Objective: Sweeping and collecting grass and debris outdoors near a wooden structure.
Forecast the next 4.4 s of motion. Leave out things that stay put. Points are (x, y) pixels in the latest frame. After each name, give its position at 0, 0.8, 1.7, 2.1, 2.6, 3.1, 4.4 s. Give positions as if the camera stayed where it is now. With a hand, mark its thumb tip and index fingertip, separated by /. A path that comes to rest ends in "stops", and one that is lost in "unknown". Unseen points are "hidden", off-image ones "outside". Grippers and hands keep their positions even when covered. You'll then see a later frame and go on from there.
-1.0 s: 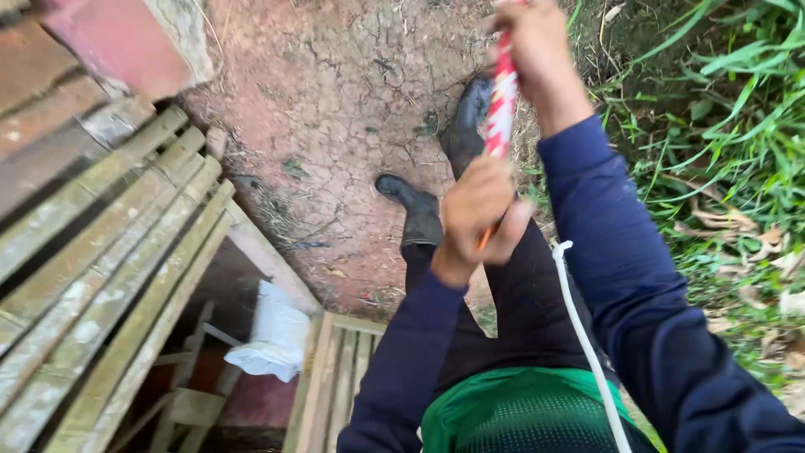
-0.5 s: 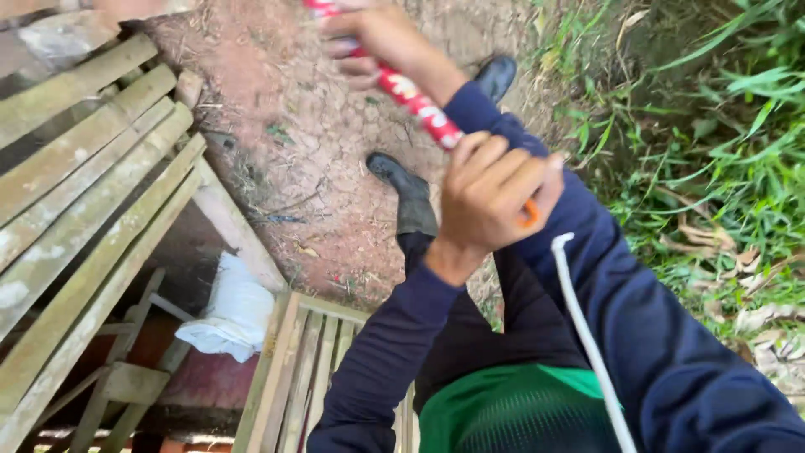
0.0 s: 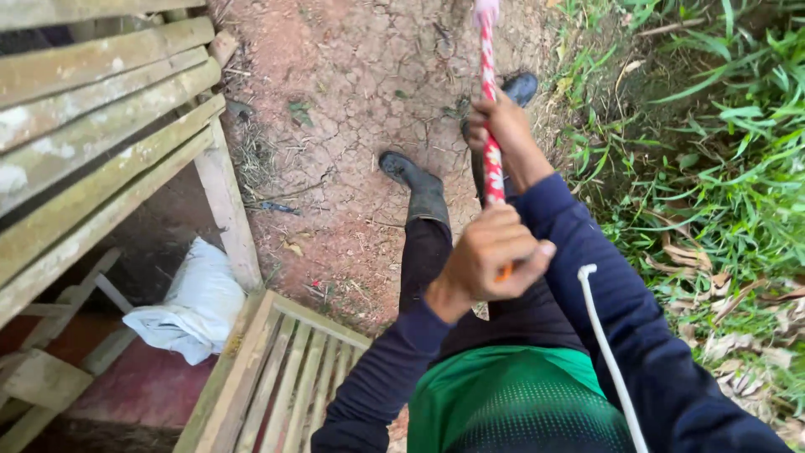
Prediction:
broom with red floral handle: (491, 113) (311, 332) (296, 249) (302, 279) (317, 286) (348, 385) (419, 80)
left hand: (553, 255)/(524, 267) (363, 374)/(365, 392) (343, 431)/(360, 416) (379, 373)/(372, 352) outside (351, 425)/(362, 429) (390, 230)/(363, 217)
right hand: (474, 100)/(475, 90) (341, 319)/(341, 311) (339, 207)/(336, 201) (328, 258)/(331, 251) (369, 234)/(370, 227) (372, 353)/(374, 351) (438, 95)/(430, 76)

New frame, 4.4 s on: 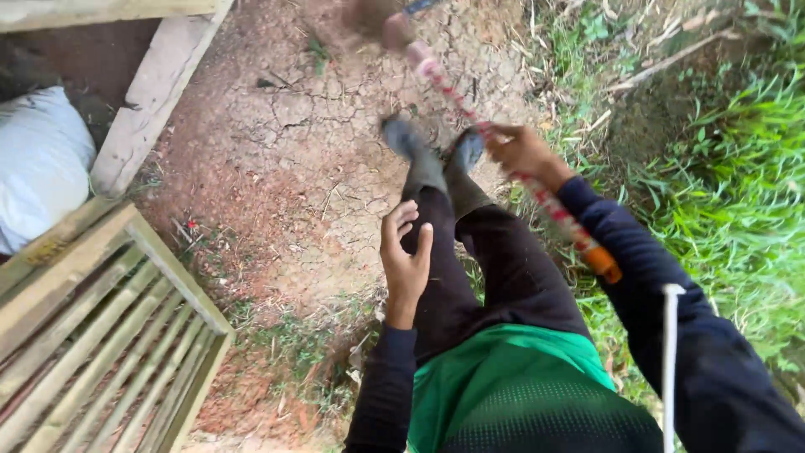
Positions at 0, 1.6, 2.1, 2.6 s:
broom with red floral handle: (484, 130) (627, 76) (749, 78) outside
left hand: (428, 227)/(412, 205) (580, 94)/(578, 82) (644, 59)/(643, 47) outside
right hand: (494, 150)/(489, 132) (629, 96)/(626, 80) (740, 87)/(744, 72) outside

